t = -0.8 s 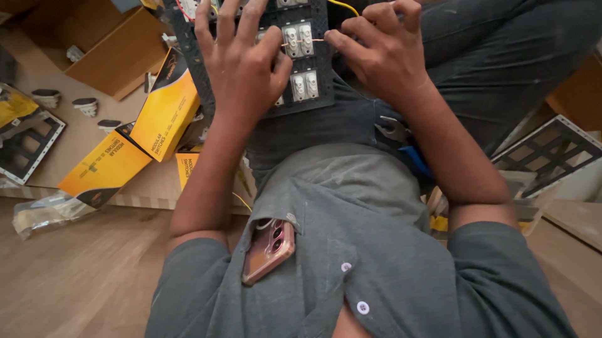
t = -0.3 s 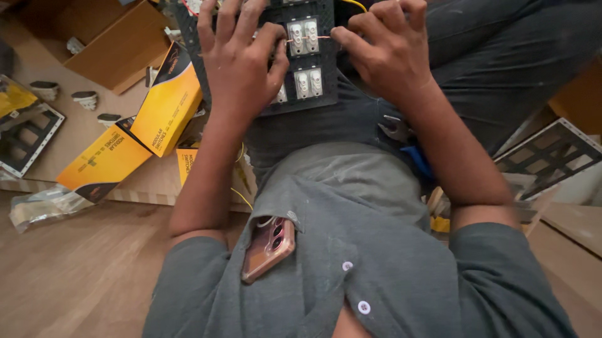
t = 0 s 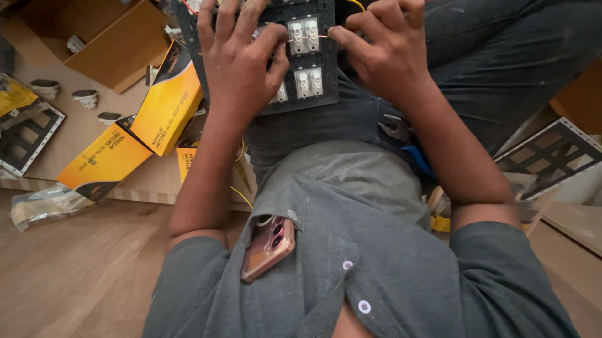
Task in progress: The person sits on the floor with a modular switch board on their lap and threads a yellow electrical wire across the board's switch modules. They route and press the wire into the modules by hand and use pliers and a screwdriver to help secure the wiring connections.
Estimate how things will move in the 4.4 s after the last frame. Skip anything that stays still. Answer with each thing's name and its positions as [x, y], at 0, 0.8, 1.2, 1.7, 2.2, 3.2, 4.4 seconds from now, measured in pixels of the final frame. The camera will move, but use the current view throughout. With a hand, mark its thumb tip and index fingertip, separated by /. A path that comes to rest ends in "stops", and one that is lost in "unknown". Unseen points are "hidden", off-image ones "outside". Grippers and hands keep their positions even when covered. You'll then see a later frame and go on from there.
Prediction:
yellow wire with stripped copper ends: [357, 5] [362, 5] [345, 22] [334, 32] [336, 31] [318, 36] [293, 38]
left hand: [272, 50]/[276, 40] [273, 52]/[277, 41] [272, 49]/[273, 40] [272, 50]/[273, 40] [264, 55]/[262, 21] [251, 55]/[253, 48] [259, 57]/[269, 43]
right hand: [358, 41]/[339, 33] [357, 42]/[339, 34] [359, 40]/[340, 31] [356, 38]/[340, 33] [359, 36]/[343, 31] [350, 36]/[335, 35] [304, 42]/[302, 37]

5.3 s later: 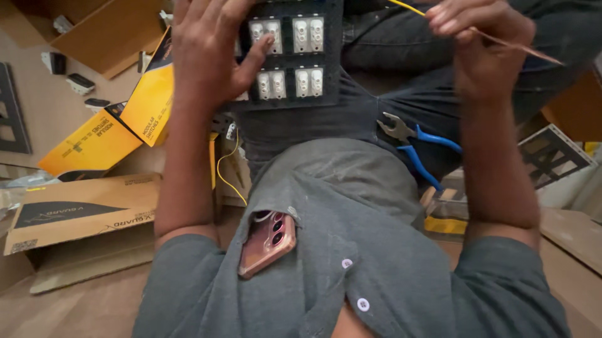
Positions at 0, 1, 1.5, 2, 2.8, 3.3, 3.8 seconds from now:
black modular switch board: [266, 37] [285, 50] [285, 50] [285, 50] [285, 50] [285, 50] [258, 55]
yellow wire with stripped copper ends: [411, 8] [333, 11] [367, 24] [369, 22] [370, 22] [363, 20] [359, 37]
left hand: [275, 40]/outside [464, 38]/[475, 15] [538, 63]/[562, 43] [530, 87]/[553, 68] [519, 90]/[557, 73] [511, 91]/[549, 72] outside
right hand: [453, 38]/[443, 32] [595, 32]/[575, 45] [561, 72]/outside [537, 89]/[564, 83] [540, 105]/[541, 114] [553, 96]/[525, 131] [372, 121]/[378, 91]

